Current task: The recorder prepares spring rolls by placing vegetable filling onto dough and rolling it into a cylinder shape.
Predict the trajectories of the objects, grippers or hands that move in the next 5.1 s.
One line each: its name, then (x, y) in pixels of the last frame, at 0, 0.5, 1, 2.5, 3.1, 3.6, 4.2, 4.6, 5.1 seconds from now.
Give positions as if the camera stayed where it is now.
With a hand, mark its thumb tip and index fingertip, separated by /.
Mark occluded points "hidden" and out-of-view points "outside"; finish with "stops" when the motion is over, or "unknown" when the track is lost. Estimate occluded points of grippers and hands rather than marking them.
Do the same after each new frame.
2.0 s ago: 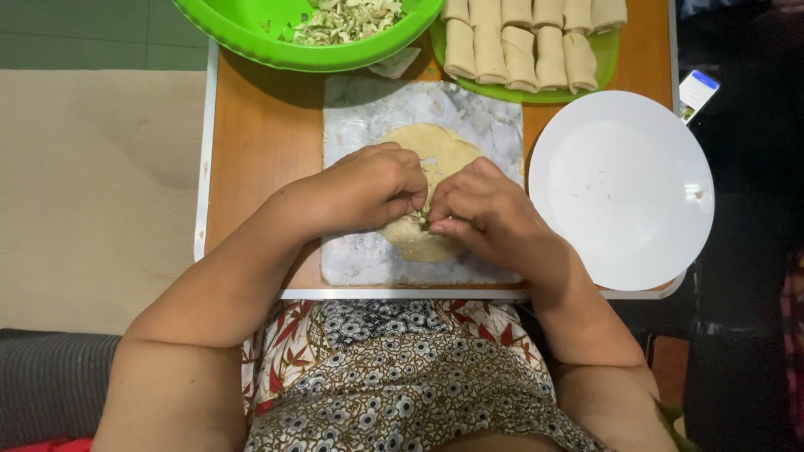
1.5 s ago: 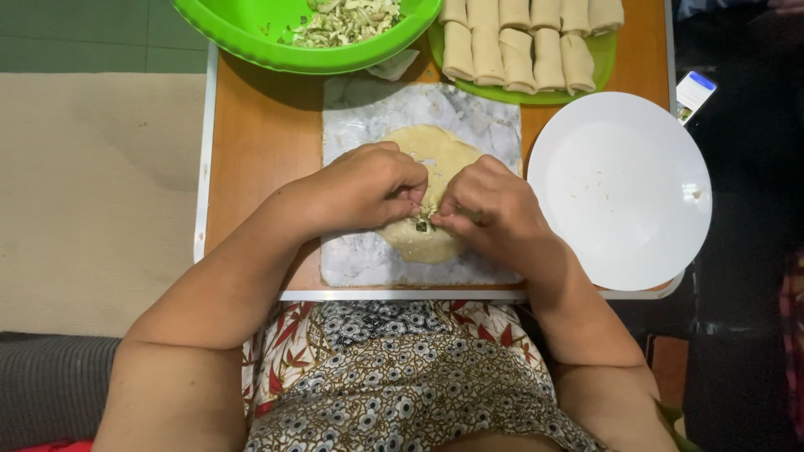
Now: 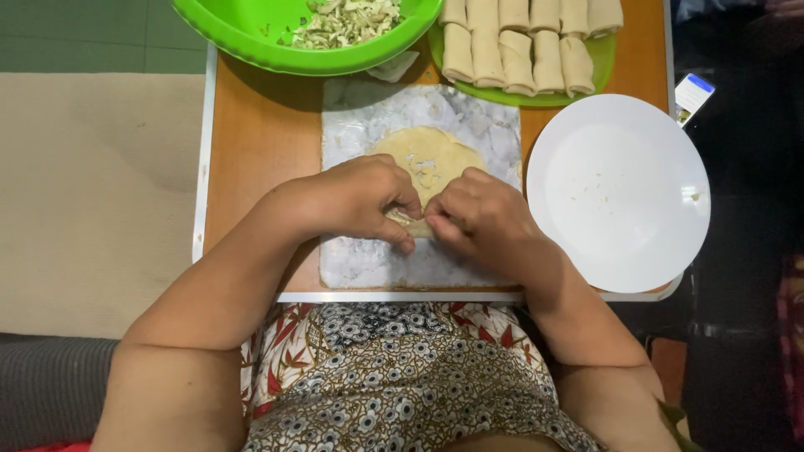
pale yellow dough wrapper: (427, 186) (429, 184) (429, 170) (438, 179) (439, 174) (431, 164) (443, 173) (442, 178) (433, 167)
left hand: (405, 247)/(412, 218) (417, 215)/(410, 209) (427, 223)/(432, 215) (430, 243)/(447, 227) (447, 254)/(448, 230) (448, 202)/(476, 166) (431, 203)/(450, 194) (421, 200)/(431, 194) (409, 217)/(436, 200)
right hand: (430, 223)/(440, 220) (434, 203)/(444, 203) (444, 201)/(450, 199) (478, 246)/(481, 226) (484, 231)/(480, 223) (463, 235)/(458, 221) (453, 243)/(441, 224) (445, 236)/(436, 221) (443, 228)/(445, 216)

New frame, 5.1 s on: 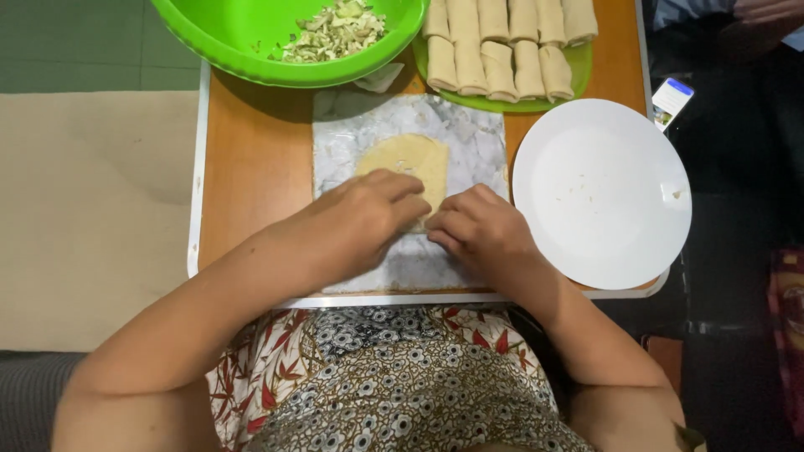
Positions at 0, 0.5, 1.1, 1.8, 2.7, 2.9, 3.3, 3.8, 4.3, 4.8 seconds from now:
pale yellow dough wrapper: (417, 177) (374, 187) (373, 210) (402, 182) (419, 191) (421, 197) (420, 195) (422, 195) (427, 196) (425, 204)
left hand: (397, 226)/(422, 209) (330, 237)/(321, 208) (354, 231)/(333, 207) (388, 226)/(384, 217) (396, 160)/(395, 140) (401, 169)/(403, 153) (392, 166)/(397, 154) (397, 196)/(406, 190) (404, 197)/(414, 185) (416, 195)/(418, 172)
right hand: (431, 236)/(432, 223) (386, 204)/(378, 191) (360, 202)/(355, 194) (407, 197)/(412, 189) (450, 185)/(438, 171) (461, 177)/(451, 160) (455, 179)/(444, 167) (437, 197)/(431, 192) (447, 195)/(441, 186) (435, 187)/(436, 179)

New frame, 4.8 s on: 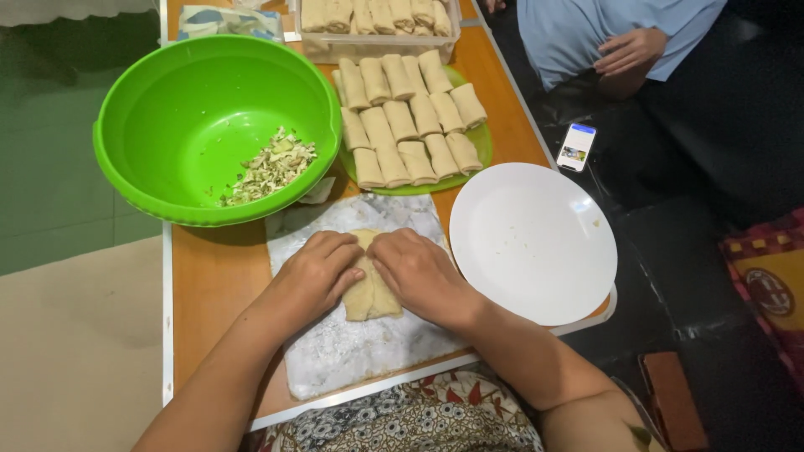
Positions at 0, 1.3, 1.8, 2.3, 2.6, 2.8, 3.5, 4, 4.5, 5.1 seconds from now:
pale yellow dough wrapper: (371, 279) (360, 265) (359, 262) (357, 258) (359, 257) (358, 257) (350, 256) (356, 249) (355, 251) (364, 245)
left hand: (361, 273)/(358, 253) (353, 329)/(357, 299) (353, 308)/(354, 293) (354, 289)/(355, 270) (353, 282)/(356, 261) (350, 277)/(351, 261) (345, 296)/(335, 256) (347, 272)/(345, 253) (355, 284)/(350, 246) (360, 264)/(355, 246)
right hand: (375, 262)/(374, 255) (383, 322)/(374, 297) (380, 295)/(379, 294) (374, 282)/(365, 273) (372, 272)/(367, 264) (367, 271)/(366, 265) (364, 286)/(355, 276) (369, 258)/(366, 244) (368, 262)/(366, 247) (365, 260)/(360, 232)

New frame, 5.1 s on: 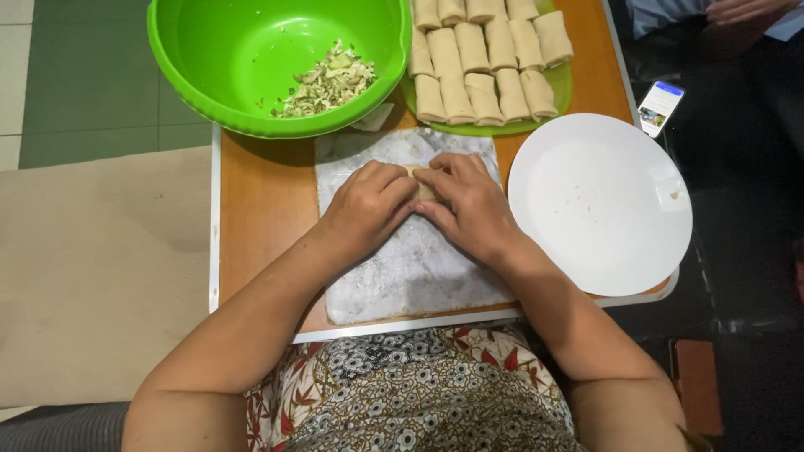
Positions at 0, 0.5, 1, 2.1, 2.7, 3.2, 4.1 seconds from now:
pale yellow dough wrapper: (421, 187) (416, 183) (401, 186) (401, 187) (397, 188) (418, 184) (418, 190)
left hand: (413, 207)/(412, 188) (409, 182)/(406, 158) (392, 195)/(392, 173) (395, 170)/(391, 145) (371, 167)/(371, 140) (373, 165)/(374, 136) (401, 218)/(405, 179)
right hand: (419, 204)/(419, 173) (425, 194)/(424, 171) (407, 205)/(401, 160) (390, 218)/(397, 155) (375, 218)/(384, 150) (444, 137)/(426, 112) (432, 207)/(433, 166)

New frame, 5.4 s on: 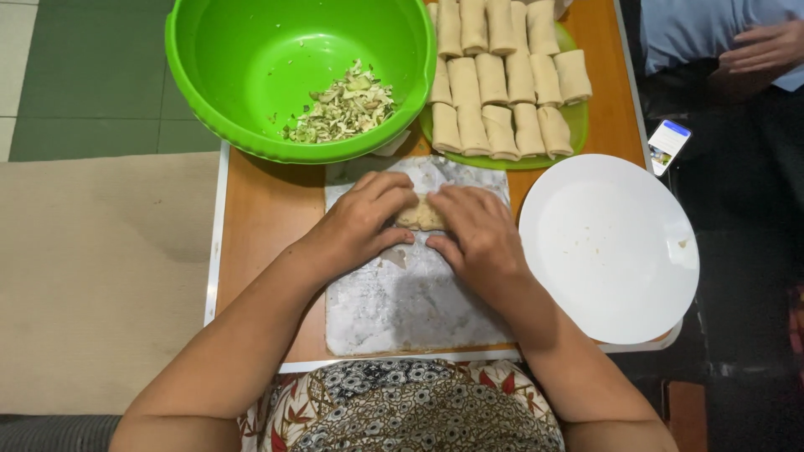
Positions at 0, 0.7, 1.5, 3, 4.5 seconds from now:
pale yellow dough wrapper: (421, 213) (428, 201) (424, 214) (398, 212) (411, 217)
left hand: (411, 241)/(413, 200) (417, 226)/(425, 184) (409, 227)/(417, 196) (404, 229)/(406, 156) (404, 233)/(414, 167)
right hand: (429, 240)/(436, 189) (434, 205)/(435, 185) (428, 227)/(430, 195) (405, 233)/(402, 189) (406, 246)/(412, 187)

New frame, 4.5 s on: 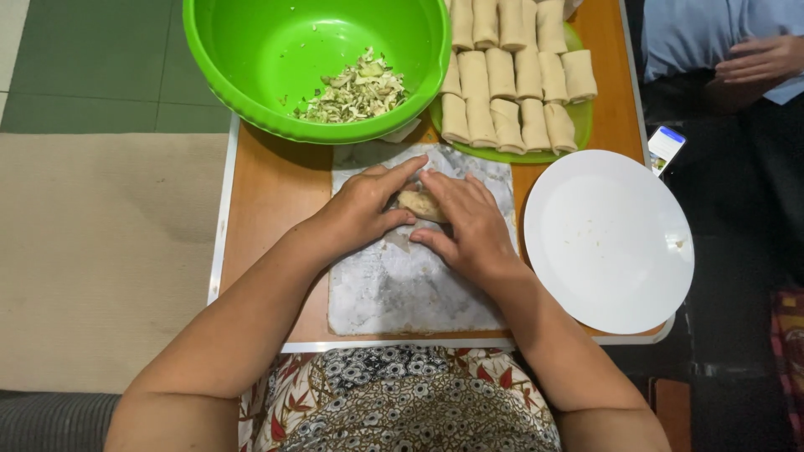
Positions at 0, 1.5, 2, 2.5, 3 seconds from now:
left hand: (412, 221)/(425, 156) (406, 226)/(408, 170) (414, 225)/(418, 188) (420, 234)/(430, 195) (420, 228)/(421, 200)
right hand: (414, 234)/(423, 174) (424, 231)/(443, 171) (421, 233)/(437, 176) (431, 230)/(437, 194) (437, 229)/(444, 199)

